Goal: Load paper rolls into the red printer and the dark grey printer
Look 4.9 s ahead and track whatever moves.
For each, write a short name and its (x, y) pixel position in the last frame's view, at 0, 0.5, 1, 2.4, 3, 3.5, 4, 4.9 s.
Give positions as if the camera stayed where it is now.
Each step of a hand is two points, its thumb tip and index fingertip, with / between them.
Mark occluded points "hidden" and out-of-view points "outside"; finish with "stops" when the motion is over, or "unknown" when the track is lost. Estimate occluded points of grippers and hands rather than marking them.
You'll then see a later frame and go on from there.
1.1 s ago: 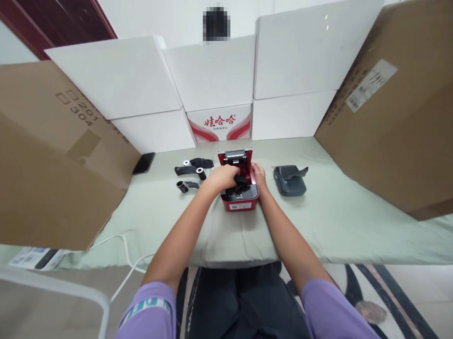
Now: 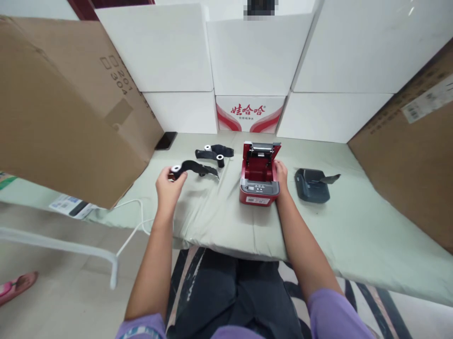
black paper roll: (220, 160) (220, 160) (220, 160) (259, 172) (258, 179) hidden hidden hidden
left hand: (186, 173)/(179, 173) (189, 167)/(182, 164) (207, 147)/(205, 144) (260, 171)/(257, 166) (264, 180)/(265, 175) (261, 185)/(265, 184) (259, 189)/(265, 186) (249, 182)/(244, 165)
right hand: (275, 159)/(271, 162) (274, 159)/(271, 163) (274, 159)/(271, 163) (274, 160)/(271, 162) (275, 158)/(271, 156) (285, 156)/(277, 159) (279, 159)/(277, 162) (274, 172)/(272, 165)

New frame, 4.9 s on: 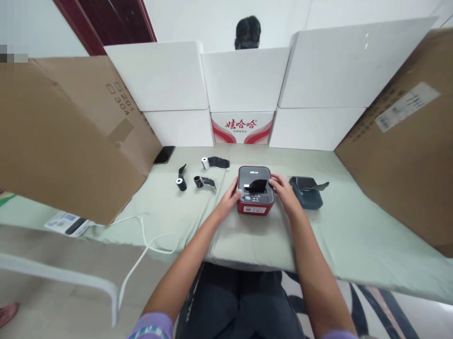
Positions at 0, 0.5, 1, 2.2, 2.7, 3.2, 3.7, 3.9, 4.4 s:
red printer: (255, 190) (267, 169) (285, 157) stops
dark grey printer: (306, 192) (306, 192) (306, 192) (250, 189) stops
left hand: (245, 191)/(239, 175) (265, 187)/(252, 158) unknown
right hand: (268, 180)/(266, 173) (275, 184)/(272, 164) (293, 166)/(292, 154) (269, 180)/(262, 176) unknown

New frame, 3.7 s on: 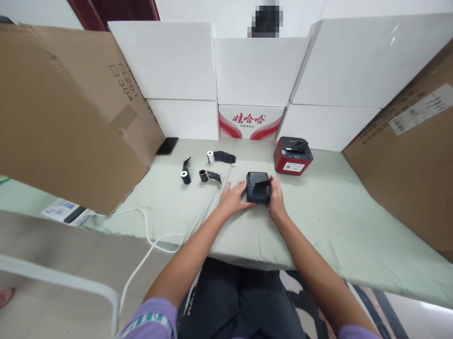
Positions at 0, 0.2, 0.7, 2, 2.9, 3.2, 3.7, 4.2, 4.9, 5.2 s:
dark grey printer: (258, 187) (258, 187) (259, 188) (256, 187) (252, 187) stops
right hand: (274, 179)/(269, 175) (274, 179)/(269, 175) (275, 180)/(271, 174) (276, 180)/(272, 178) (276, 181)/(276, 180) (275, 181)/(275, 179) (276, 181)/(275, 178) (271, 176)/(267, 171) (260, 182)/(259, 176) (262, 180)/(262, 175)

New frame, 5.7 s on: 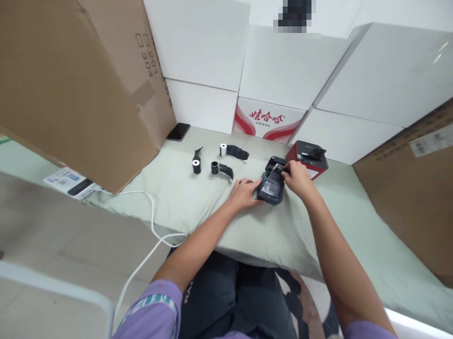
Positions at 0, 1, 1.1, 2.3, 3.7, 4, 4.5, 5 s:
dark grey printer: (272, 185) (267, 173) (267, 173) (267, 173) (277, 183) (278, 186) (276, 188) (276, 189)
white roll with black strip: (223, 150) hidden hidden (226, 146) (274, 180) (274, 181) hidden hidden
black paper roll: (282, 169) (232, 146) (232, 151) (233, 162) stops
left hand: (265, 202)/(262, 181) (262, 200)/(260, 189) (262, 199)/(260, 188) (266, 202)/(261, 191) (268, 196)/(271, 181) (267, 193)/(272, 191) (270, 201)/(269, 175) (269, 198)/(268, 171)
right hand: (283, 173)/(283, 168) (229, 152)/(228, 141) (230, 154)/(228, 145) (228, 149)/(221, 145) (283, 174)/(288, 172) (286, 174)/(292, 176) (280, 181)/(285, 177) (280, 182)/(286, 177)

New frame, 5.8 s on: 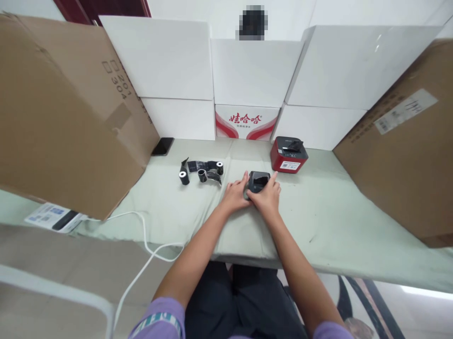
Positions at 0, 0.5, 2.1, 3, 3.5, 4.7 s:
red printer: (289, 154) (289, 154) (254, 177) stops
dark grey printer: (258, 184) (306, 188) stops
black paper roll: hidden hidden hidden (254, 171) (254, 171) (196, 191)
left hand: (254, 202)/(248, 170) (255, 200)/(248, 172) (240, 174)/(238, 165) (240, 175)/(238, 164) (243, 168)/(248, 165) (202, 193)/(197, 189)
right hand: (249, 190)/(277, 172) (296, 191)/(331, 174) (273, 163)/(267, 164) (271, 167)/(266, 163) stops

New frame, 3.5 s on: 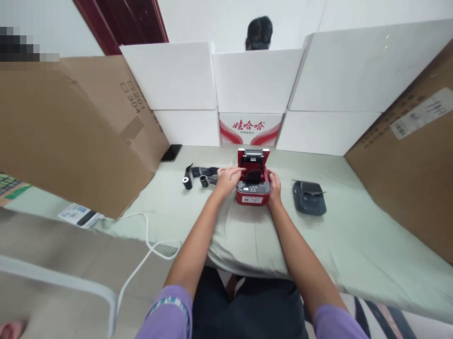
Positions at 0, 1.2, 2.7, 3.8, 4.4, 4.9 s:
black paper roll: (187, 183) (187, 183) (239, 170) (254, 181) (251, 180) hidden
black paper roll: (253, 177) (196, 196) stops
left hand: (242, 174)/(247, 171) (203, 198)/(198, 193) (249, 174)/(244, 162) (253, 182)/(252, 184) (253, 197)/(256, 195) (253, 194)/(250, 180)
right hand: (271, 173)/(267, 170) (270, 173)/(267, 172) (269, 174)/(266, 172) (271, 169)/(268, 160) (274, 159)/(269, 151) (267, 177)/(268, 166)

